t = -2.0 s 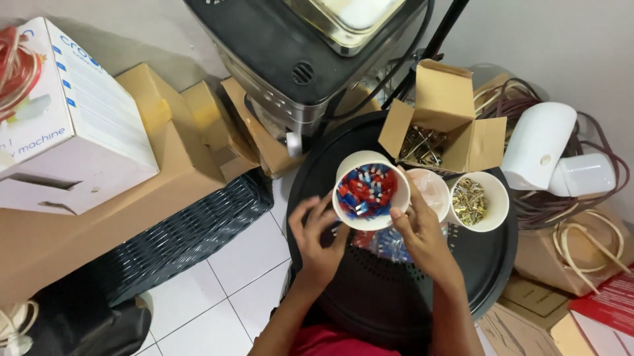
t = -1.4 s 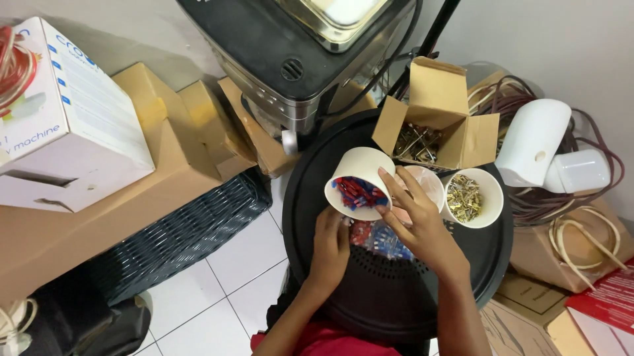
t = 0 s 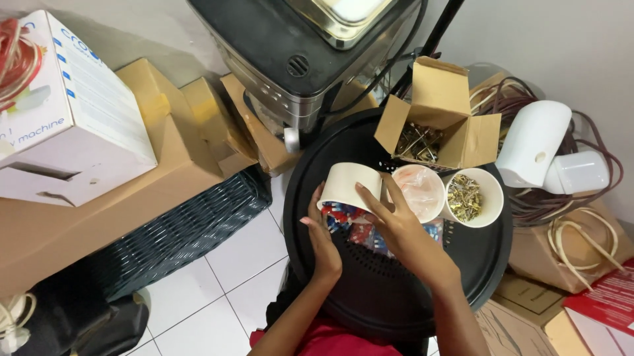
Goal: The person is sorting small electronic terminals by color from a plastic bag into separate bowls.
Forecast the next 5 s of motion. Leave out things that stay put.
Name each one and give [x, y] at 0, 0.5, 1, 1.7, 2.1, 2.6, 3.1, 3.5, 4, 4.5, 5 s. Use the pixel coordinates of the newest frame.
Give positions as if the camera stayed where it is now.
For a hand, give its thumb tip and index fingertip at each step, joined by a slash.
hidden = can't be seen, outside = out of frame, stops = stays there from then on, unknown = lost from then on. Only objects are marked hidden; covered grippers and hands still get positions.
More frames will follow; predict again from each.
white paper cup of red and blue fuses: [351, 190] [352, 188] [353, 186] [354, 183] [356, 178] stops
blue blade fuse: hidden hidden hidden hidden hidden hidden hidden [345, 218] [402, 253] [435, 272] [398, 270]
blue blade fuse: hidden hidden hidden hidden hidden hidden hidden [354, 219] [407, 249] [436, 269] [406, 270]
left hand: [301, 220]/[317, 186] [306, 217]/[322, 187] [309, 220]/[325, 190] [327, 203]/[326, 184] [330, 186]/[327, 166] [339, 231]/[342, 210] [332, 229]/[336, 218] [340, 218]/[346, 207] [403, 261]/[410, 244] [434, 280]/[439, 265] [395, 277]/[401, 262]
right hand: [371, 218]/[355, 185] [371, 215]/[356, 182] [382, 225]/[361, 187] [367, 210]/[389, 170] [356, 207]/[383, 173] [361, 242]/[355, 220] [349, 226]/[348, 222] [348, 226]/[348, 212] [405, 257]/[410, 242] [433, 278]/[436, 261] [404, 276]/[406, 262]

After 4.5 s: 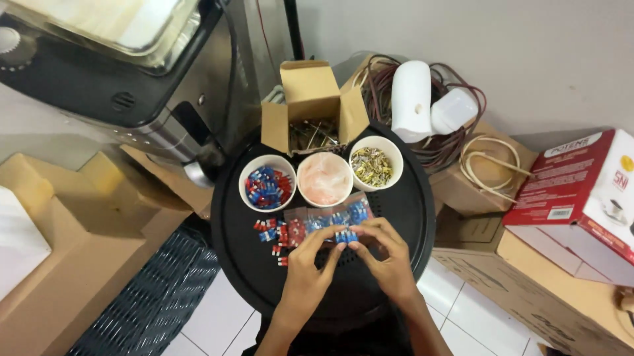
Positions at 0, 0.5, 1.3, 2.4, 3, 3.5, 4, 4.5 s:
blue blade fuse: [341, 236] [333, 253] [312, 254] hidden hidden hidden hidden hidden
blue blade fuse: [352, 235] [340, 250] hidden hidden hidden hidden hidden hidden
blue blade fuse: hidden hidden hidden hidden [248, 234] [250, 232] [257, 232] [329, 229]
blue blade fuse: hidden hidden hidden hidden [262, 230] [265, 223] [278, 228] [341, 227]
left hand: [343, 244]/[346, 229] [333, 261]/[334, 245] [281, 236]/[275, 220] [257, 236]/[256, 226] [250, 237]/[247, 234] [253, 238]/[251, 229] [256, 237]/[259, 224] [326, 235]/[327, 221]
right hand: [352, 244]/[350, 228] [340, 256]/[338, 243] [300, 224]/[298, 218] [270, 227]/[273, 224] [265, 231]/[272, 229] [268, 228]/[275, 227] [280, 237]/[277, 223] [339, 236]/[339, 220]

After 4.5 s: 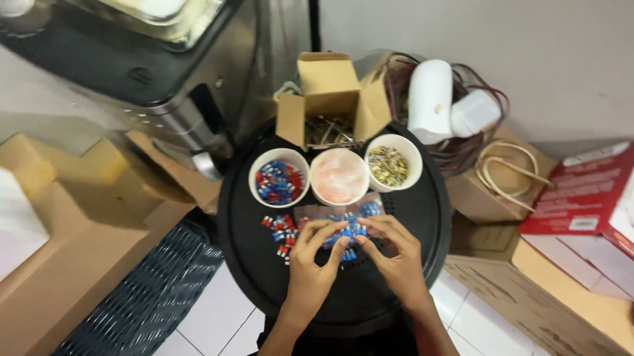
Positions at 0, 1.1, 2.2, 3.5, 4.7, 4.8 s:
blue blade fuse: [348, 230] [349, 254] hidden hidden hidden hidden
blue blade fuse: [360, 229] [358, 251] hidden hidden hidden hidden
blue blade fuse: hidden hidden hidden hidden [298, 227] [311, 225]
left hand: [345, 237]/[346, 223] [354, 259]/[353, 243] [259, 236]/[261, 223] [267, 240]/[270, 228] [289, 236]/[287, 222] [299, 237]/[299, 222]
right hand: [357, 238]/[357, 221] [359, 253]/[355, 238] [281, 231]/[276, 223] [288, 235]/[289, 231] [302, 236]/[297, 221] [313, 233]/[311, 221]

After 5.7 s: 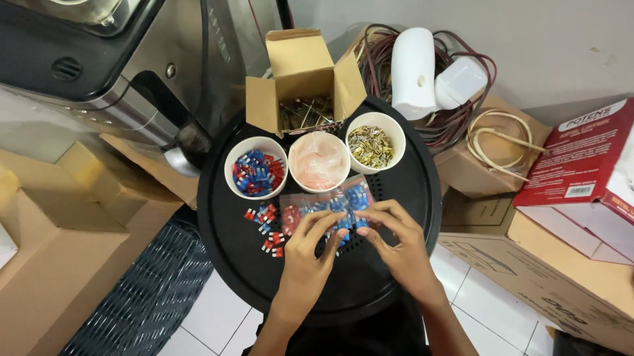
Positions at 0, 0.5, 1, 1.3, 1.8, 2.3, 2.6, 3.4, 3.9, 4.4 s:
blue blade fuse: [344, 222] [342, 228] [333, 239] [325, 242] hidden hidden hidden hidden hidden hidden
blue blade fuse: [361, 222] [354, 226] [343, 236] [335, 239] hidden hidden hidden hidden hidden hidden
left hand: [344, 231]/[345, 213] [344, 236]/[345, 217] [336, 245]/[337, 230] [319, 235]/[321, 217] [238, 225]/[230, 202] [228, 227]/[226, 217] [240, 237]/[241, 221] [244, 240]/[245, 229] [242, 234]/[230, 206] [241, 242]/[242, 213]
right hand: [359, 231]/[355, 213] [353, 235]/[348, 220] [344, 243]/[337, 228] [337, 222]/[333, 207] [268, 206]/[262, 193] [256, 217]/[245, 209] [256, 220]/[250, 213] [255, 224]/[254, 221] [255, 231]/[253, 216] [258, 239]/[253, 229]

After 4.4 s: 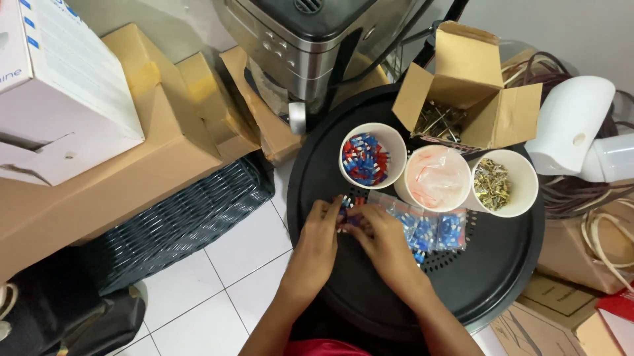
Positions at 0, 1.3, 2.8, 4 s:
blue blade fuse: [343, 213] [367, 218] [460, 258] [414, 270]
blue blade fuse: [353, 220] [383, 218] [470, 261] [422, 271]
left hand: [333, 224]/[344, 196] [371, 225]/[375, 208] [465, 270]/[460, 251] [409, 279]/[416, 263]
right hand: [347, 228]/[346, 215] [383, 228]/[383, 212] [468, 272]/[471, 250] [421, 278]/[422, 261]

